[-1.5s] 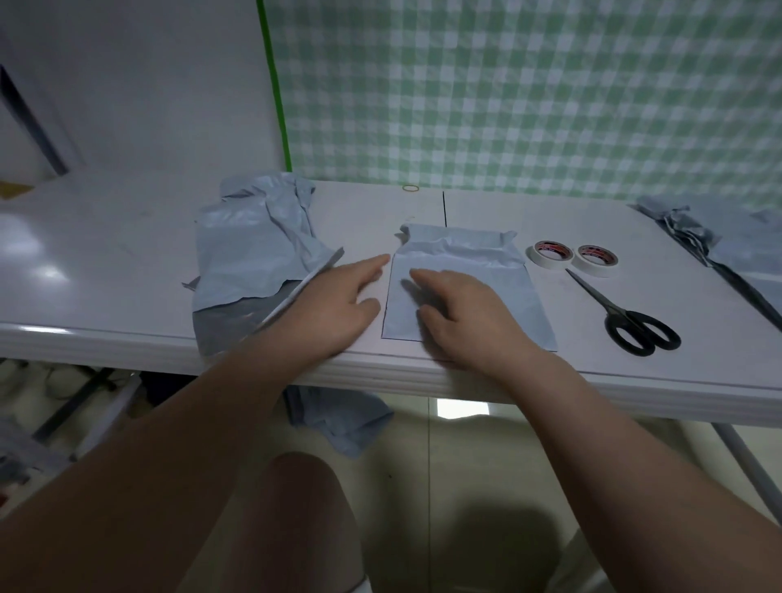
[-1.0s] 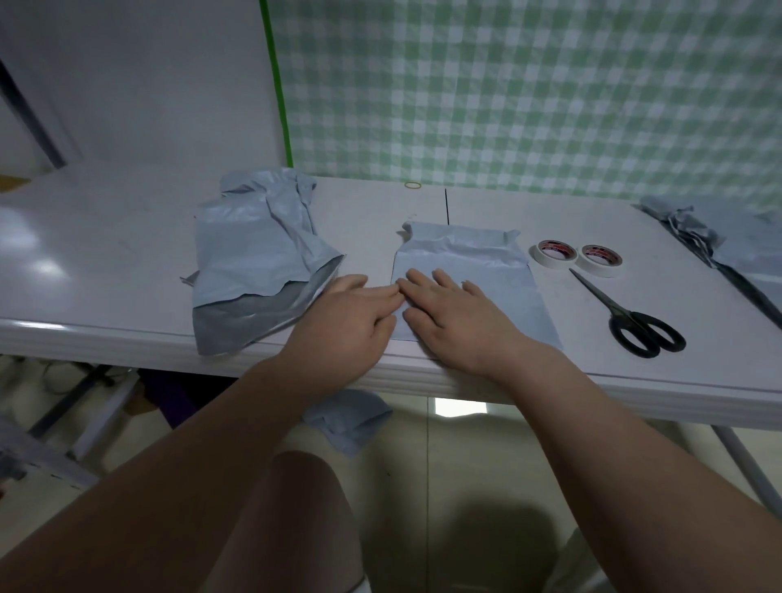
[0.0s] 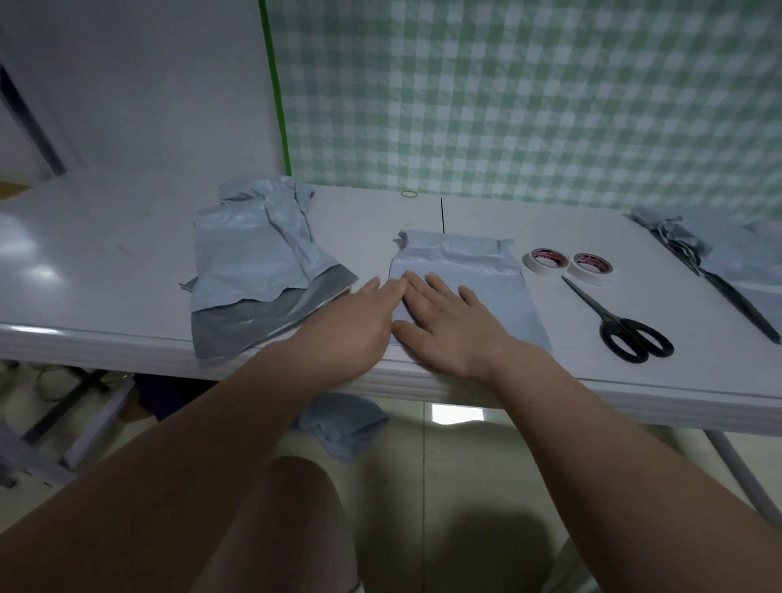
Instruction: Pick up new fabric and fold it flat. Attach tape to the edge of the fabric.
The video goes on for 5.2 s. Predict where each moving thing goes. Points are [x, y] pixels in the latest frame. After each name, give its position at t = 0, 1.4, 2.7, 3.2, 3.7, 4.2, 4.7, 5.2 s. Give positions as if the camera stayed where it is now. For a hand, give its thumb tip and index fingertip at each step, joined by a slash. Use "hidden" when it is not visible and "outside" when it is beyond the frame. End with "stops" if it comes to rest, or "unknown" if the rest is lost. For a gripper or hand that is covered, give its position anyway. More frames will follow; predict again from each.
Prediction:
white tape roll: [547, 260] [547, 260] [536, 259] [518, 239] [523, 249] [529, 250] [526, 251] [512, 255]
left hand: [385, 315]/[408, 279] [461, 314]/[457, 278] [455, 265]/[450, 267] [529, 259]/[526, 201] [513, 241]/[524, 210] [520, 249]/[509, 230] [502, 239]/[504, 239] [486, 245]/[495, 255]
right hand: [396, 319]/[398, 273] [472, 324]/[489, 283] [543, 248]/[537, 259] [521, 216]/[508, 228] [533, 244]/[528, 241] [539, 254]/[542, 250] [526, 249]/[529, 228] [520, 239]/[523, 233]

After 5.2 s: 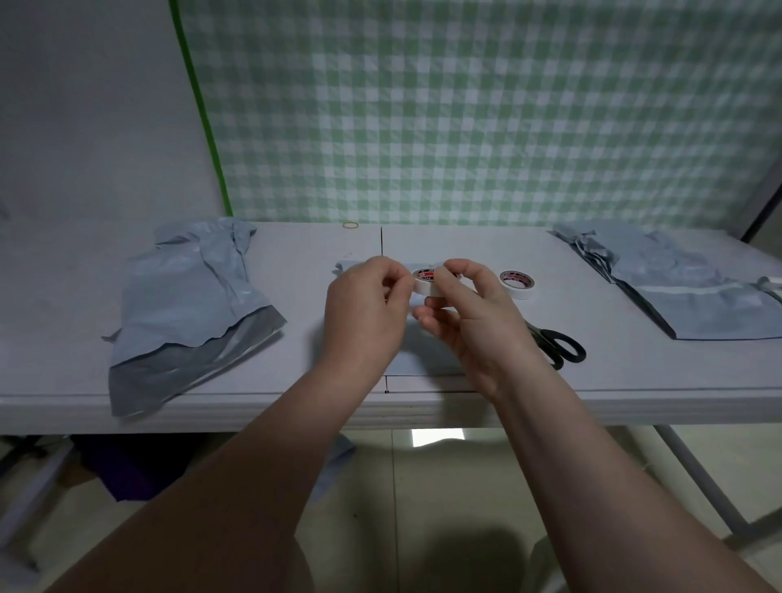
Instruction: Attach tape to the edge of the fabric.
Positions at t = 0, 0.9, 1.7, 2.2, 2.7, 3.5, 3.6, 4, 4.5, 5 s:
white tape roll: [429, 281] [377, 273] [386, 285] [377, 291] [373, 294] [370, 295] [370, 294] [369, 291] [368, 293] [376, 300]
left hand: [404, 273]/[412, 283] [320, 271]/[326, 277] [330, 300]/[318, 313] [327, 301]/[312, 311] [325, 298]/[308, 311] [328, 297]/[319, 299] [327, 298]/[319, 299] [305, 302]/[314, 284] [364, 337]/[336, 270] [383, 334]/[353, 296]
right hand: [431, 266]/[436, 260] [359, 241]/[379, 275] [368, 290]/[380, 296] [358, 293]/[370, 300] [357, 300]/[373, 306] [359, 301]/[375, 298] [350, 298]/[378, 295] [351, 285]/[374, 292] [342, 283]/[375, 284] [391, 294]/[389, 299]

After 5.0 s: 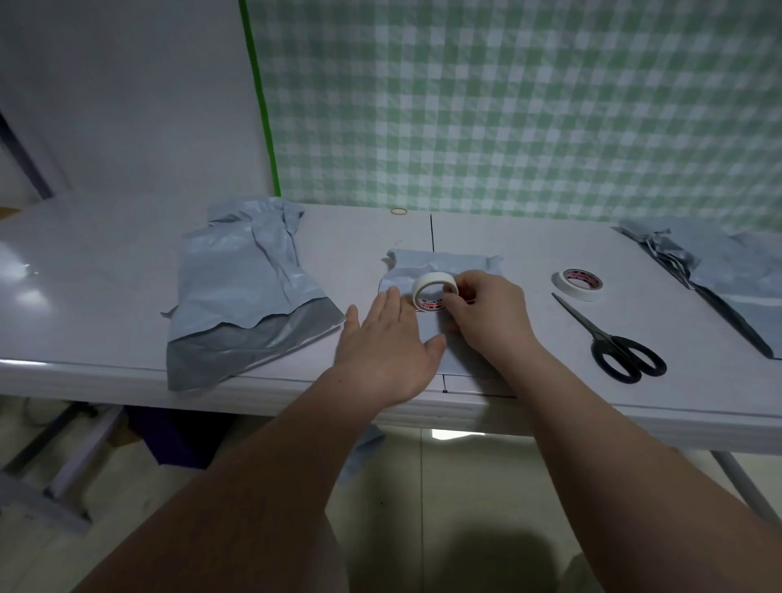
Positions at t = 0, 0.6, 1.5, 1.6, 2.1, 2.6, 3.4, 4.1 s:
white tape roll: [434, 292] [456, 289] [450, 294] [450, 295] [452, 297] [458, 292] [449, 283] [464, 294]
left hand: [439, 329]/[406, 287] [439, 330]/[405, 288] [448, 328]/[434, 295] [448, 328]/[435, 294] [436, 321]/[396, 268] [469, 332]/[427, 286] stops
right hand: [448, 287]/[444, 292] [479, 283]/[462, 282] [478, 291]/[461, 272] [476, 294]/[454, 266] [477, 296]/[449, 259] [471, 291]/[463, 288] [452, 269]/[449, 270] [446, 264]/[458, 289]

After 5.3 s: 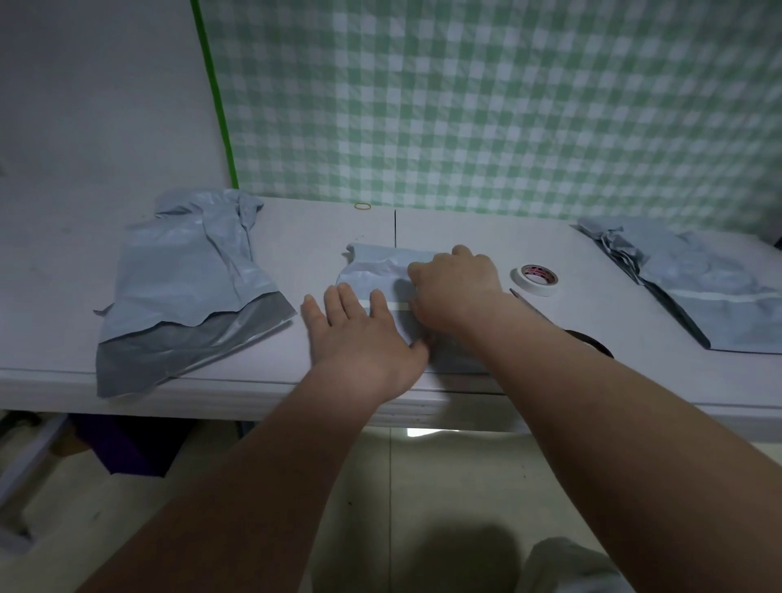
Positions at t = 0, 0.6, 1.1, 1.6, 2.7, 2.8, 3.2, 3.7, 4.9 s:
white tape roll: hidden [441, 289] [434, 284] [456, 287] [462, 291] [461, 290] [457, 287] [474, 290] [489, 300]
left hand: [425, 326]/[374, 281] [438, 328]/[416, 284] [449, 334]/[417, 282] [449, 334]/[414, 288] [460, 326]/[436, 293] [464, 324]/[438, 285] [468, 330]/[437, 285] [467, 329]/[436, 288] [482, 329]/[462, 296]
right hand: [419, 283]/[416, 272] [452, 293]/[452, 280] [451, 281]/[430, 271] [476, 272]/[447, 255] [481, 290]/[470, 248] [478, 288]/[480, 254] [477, 281]/[460, 270] [502, 281]/[475, 259] [515, 296]/[491, 285]

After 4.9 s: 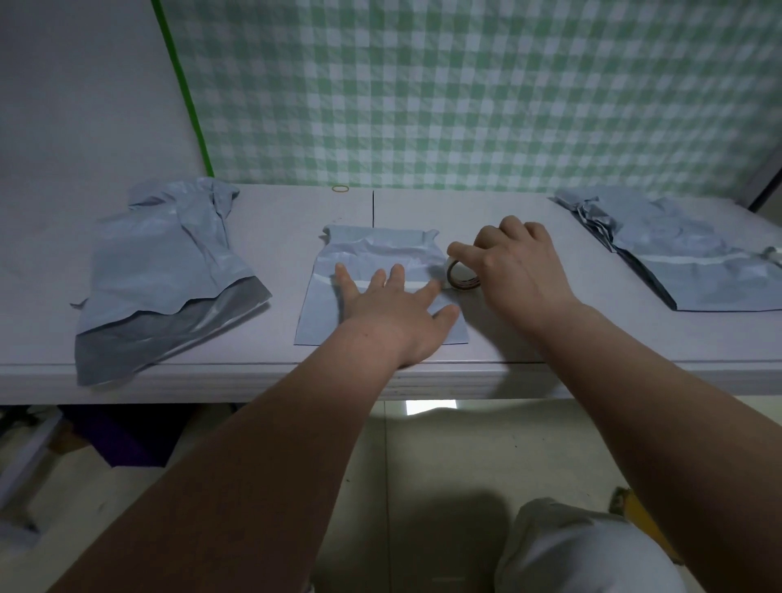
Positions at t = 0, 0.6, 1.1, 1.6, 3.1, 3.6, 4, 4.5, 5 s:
small gray plastic mailer: [385, 271] [385, 271] [385, 271] [385, 271] [363, 256] [346, 265] [367, 318] stops
white tape roll: [463, 274] [453, 269] [451, 266] [449, 266] [427, 287] [411, 316] [416, 323] [427, 324] [423, 320]
left hand: [455, 303]/[437, 272] [430, 295]/[420, 266] [376, 294]/[361, 262] [389, 294]/[363, 242] [400, 292]/[411, 259] [400, 288]/[400, 276] [402, 302]/[385, 253] [410, 307]/[385, 253] [408, 308]/[388, 254]
right hand: [487, 269]/[465, 259] [440, 267]/[441, 256] [450, 277]/[442, 257] [447, 274]/[442, 254] [414, 296]/[413, 277] [411, 282]/[406, 324] [417, 294]/[418, 335] [420, 293]/[429, 331] [416, 289]/[436, 317]

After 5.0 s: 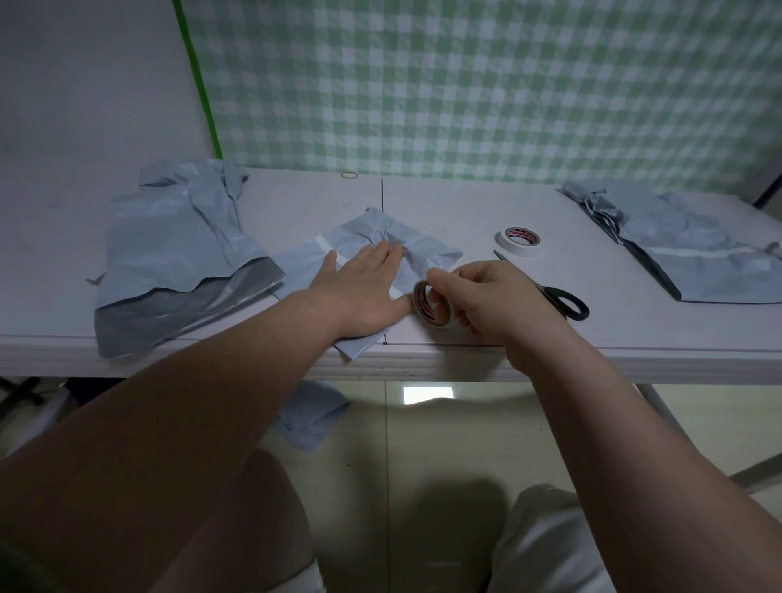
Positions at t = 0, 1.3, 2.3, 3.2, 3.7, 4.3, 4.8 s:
white tape roll: [434, 303] [392, 267] [389, 263] [389, 267] [388, 267] [442, 256] [509, 301]
black-handled scissors: [547, 293] [491, 279] [401, 334] [394, 329] [397, 328] [525, 283] [545, 270]
left hand: [418, 293]/[398, 240] [389, 267]/[402, 261] [388, 268]/[395, 265] [389, 270]/[397, 269] [388, 271]/[398, 268] [437, 258]/[442, 261] [452, 265]/[482, 234]
right hand: [429, 272]/[446, 301] [477, 285]/[496, 288] [406, 313]/[362, 341] [396, 315]/[360, 332] [387, 324]/[367, 344] [514, 296]/[522, 296] [576, 268]/[564, 256]

